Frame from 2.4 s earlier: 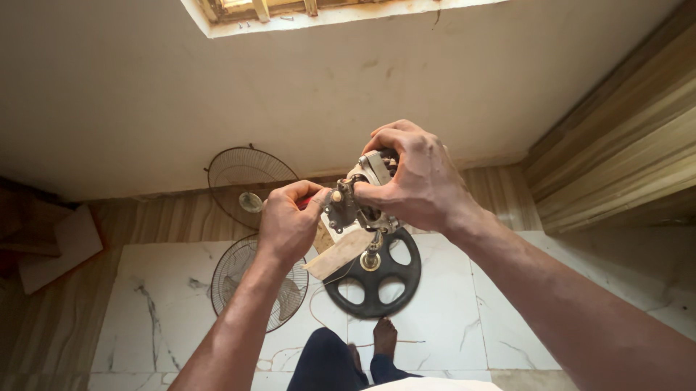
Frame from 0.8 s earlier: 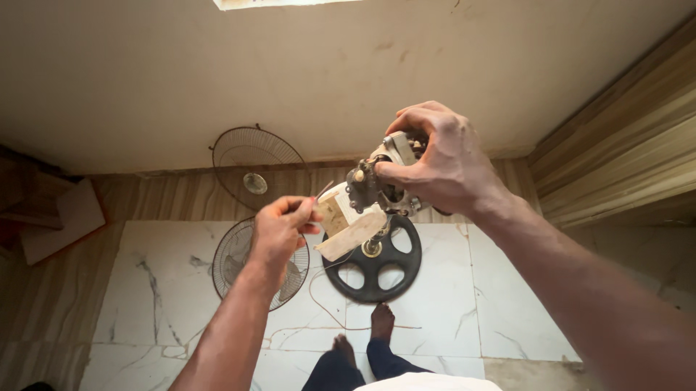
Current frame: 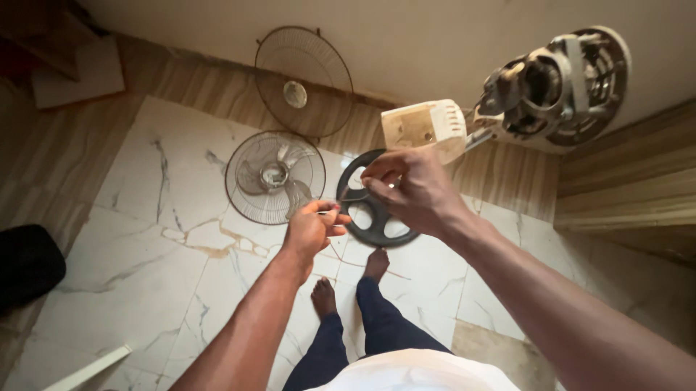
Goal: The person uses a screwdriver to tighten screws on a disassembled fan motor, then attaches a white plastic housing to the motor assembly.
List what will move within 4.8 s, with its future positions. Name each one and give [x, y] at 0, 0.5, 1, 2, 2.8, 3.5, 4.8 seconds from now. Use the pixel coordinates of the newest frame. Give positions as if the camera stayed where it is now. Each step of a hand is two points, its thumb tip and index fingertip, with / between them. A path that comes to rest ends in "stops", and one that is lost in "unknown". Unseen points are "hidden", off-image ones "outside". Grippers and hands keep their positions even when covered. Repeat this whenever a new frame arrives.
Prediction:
red-handled screwdriver: [329, 210] [294, 247] [301, 279] [343, 281] [310, 266] [296, 268] [313, 268]
pedestal fan with exposed motor: [511, 114] [511, 114] [511, 114] [472, 110] [506, 130] [521, 128] [420, 118]
left hand: [333, 212]/[339, 208] [308, 236]/[303, 242] [319, 265]/[306, 300] [363, 271]/[360, 293] [330, 260]/[324, 279] [316, 261]/[309, 283] [332, 261]/[327, 281]
right hand: [368, 181]/[364, 180] [356, 218]/[357, 214] [383, 237]/[387, 239] [456, 115]/[456, 113] [487, 138]/[483, 135] [506, 130]/[505, 127] [437, 82]/[433, 82]

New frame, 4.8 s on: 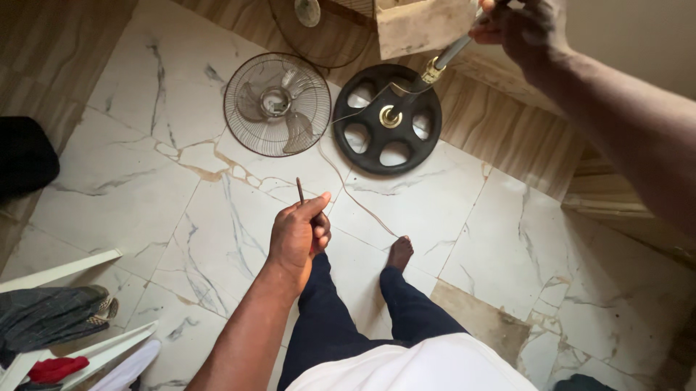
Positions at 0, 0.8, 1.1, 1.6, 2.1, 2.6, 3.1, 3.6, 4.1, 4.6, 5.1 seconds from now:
red-handled screwdriver: [302, 200] [310, 197] [309, 198] [302, 201] [307, 196] [313, 195] [328, 193] [356, 202] [414, 250] [464, 247] [484, 195]
pedestal fan with exposed motor: [462, 43] [453, 44] [448, 36] [439, 38] [447, 42] [449, 43] [455, 49] [428, 151] stops
left hand: [326, 197]/[317, 218] [336, 189]/[326, 213] [334, 193]/[325, 216] [326, 195]/[320, 219] [332, 193]/[322, 215] [337, 192]/[327, 214] [351, 198]/[339, 218] [377, 211]/[362, 227] [434, 262]/[424, 272] [484, 245]/[476, 259] [500, 193]/[500, 203]
right hand: [493, 2]/[487, 0] outside/[475, 0] outside outside outside outside [483, 52]/[485, 38] [489, 231]/[485, 222] [503, 204]/[498, 201] [472, 158]/[470, 158] [425, 149]/[424, 149]

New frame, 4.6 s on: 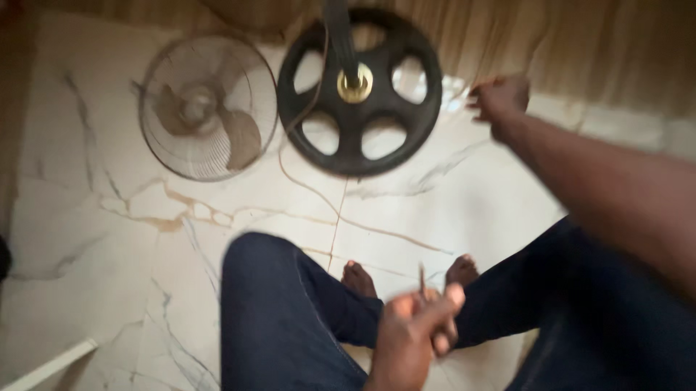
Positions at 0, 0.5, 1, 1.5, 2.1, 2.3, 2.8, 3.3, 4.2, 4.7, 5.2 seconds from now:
red-handled screwdriver: [423, 293] [459, 173] [418, 170] [401, 168] outside hidden hidden hidden hidden hidden hidden
small metal screw: hidden [419, 123] hidden hidden hidden outside hidden hidden hidden hidden hidden
left hand: [462, 284]/[450, 314] [490, 161]/[493, 184] [440, 156]/[439, 181] [423, 150]/[422, 176] outside/[516, 62] unknown
right hand: [476, 82]/[472, 83] [409, 90]/[408, 91] unknown

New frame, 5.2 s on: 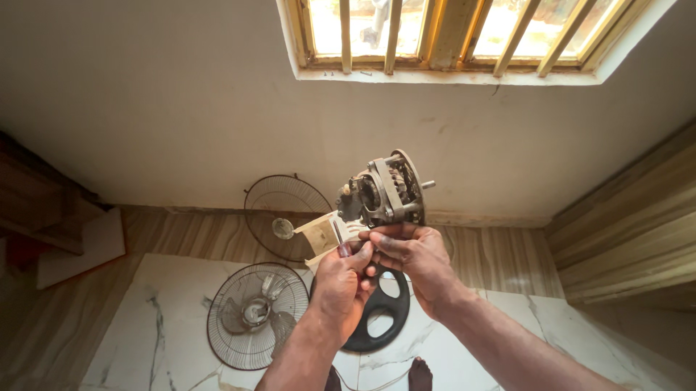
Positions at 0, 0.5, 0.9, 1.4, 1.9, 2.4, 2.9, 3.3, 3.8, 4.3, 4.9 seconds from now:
red-handled screwdriver: [344, 248] [338, 247] [342, 242] [336, 248] [336, 245] [336, 251] [338, 256] [327, 247] [309, 237] [342, 237] [349, 235]
pedestal fan with exposed motor: [380, 214] [380, 214] [380, 214] [380, 214] [380, 214] [380, 214] [380, 214] [380, 214] [380, 214] [402, 205] [407, 206]
left hand: [367, 244]/[370, 245] [365, 245]/[369, 253] [368, 240]/[369, 250] [362, 250]/[363, 257] [363, 247]/[361, 256] [363, 249]/[361, 260] [367, 253]/[365, 262] [360, 253]/[362, 253] [348, 242]/[348, 234] [378, 234]/[376, 232] [383, 231]/[380, 226]
right hand: [377, 235]/[373, 236] [375, 246]/[371, 244] [374, 241]/[370, 240] [371, 253]/[369, 253] [371, 249]/[369, 249] [370, 251]/[371, 249] [375, 254]/[375, 255] [378, 250]/[378, 248] [398, 224]/[444, 178] [393, 220]/[432, 189] [398, 221]/[440, 190]

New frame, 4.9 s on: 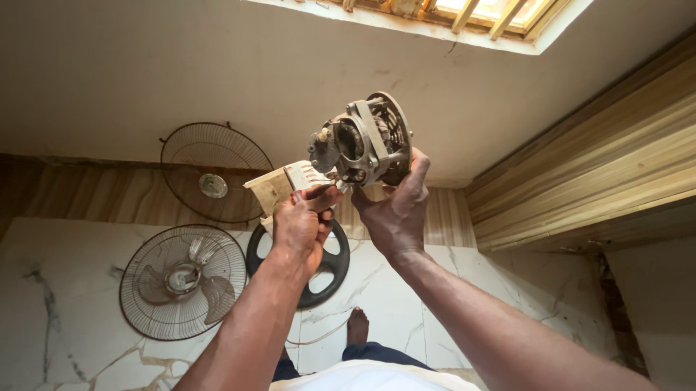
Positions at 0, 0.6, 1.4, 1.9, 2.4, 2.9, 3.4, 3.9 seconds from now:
red-handled screwdriver: [297, 195] [300, 192] [305, 188] [304, 189] [299, 192] [310, 201] stops
left hand: [334, 191]/[330, 186] [336, 195]/[336, 189] [340, 190]/[337, 187] [339, 190]/[335, 182] [332, 198]/[328, 192] [309, 198]/[310, 218] [318, 197]/[317, 216] [314, 199]/[317, 212]
right hand: [353, 179]/[398, 148] [356, 180]/[385, 157] [354, 178]/[371, 173] [354, 177]/[376, 172] [352, 192]/[350, 194] [349, 191]/[349, 188] [348, 192]/[347, 191] [347, 192]/[341, 190]

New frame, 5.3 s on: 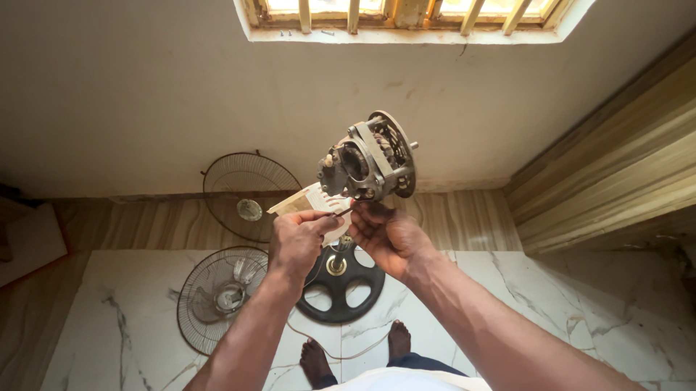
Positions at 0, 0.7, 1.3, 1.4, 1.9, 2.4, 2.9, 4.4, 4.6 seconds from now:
left hand: [340, 220]/[339, 217] [341, 224]/[341, 221] [338, 215]/[344, 223] [338, 215]/[347, 229] [331, 215]/[344, 227] [329, 215]/[339, 228] [331, 220]/[340, 224] [331, 208]/[349, 227] [330, 224]/[336, 223]
right hand: [366, 204]/[363, 201] [368, 206]/[365, 205] [372, 207]/[370, 205] [373, 208]/[370, 204] [398, 197]/[398, 186] [369, 199]/[377, 181] stops

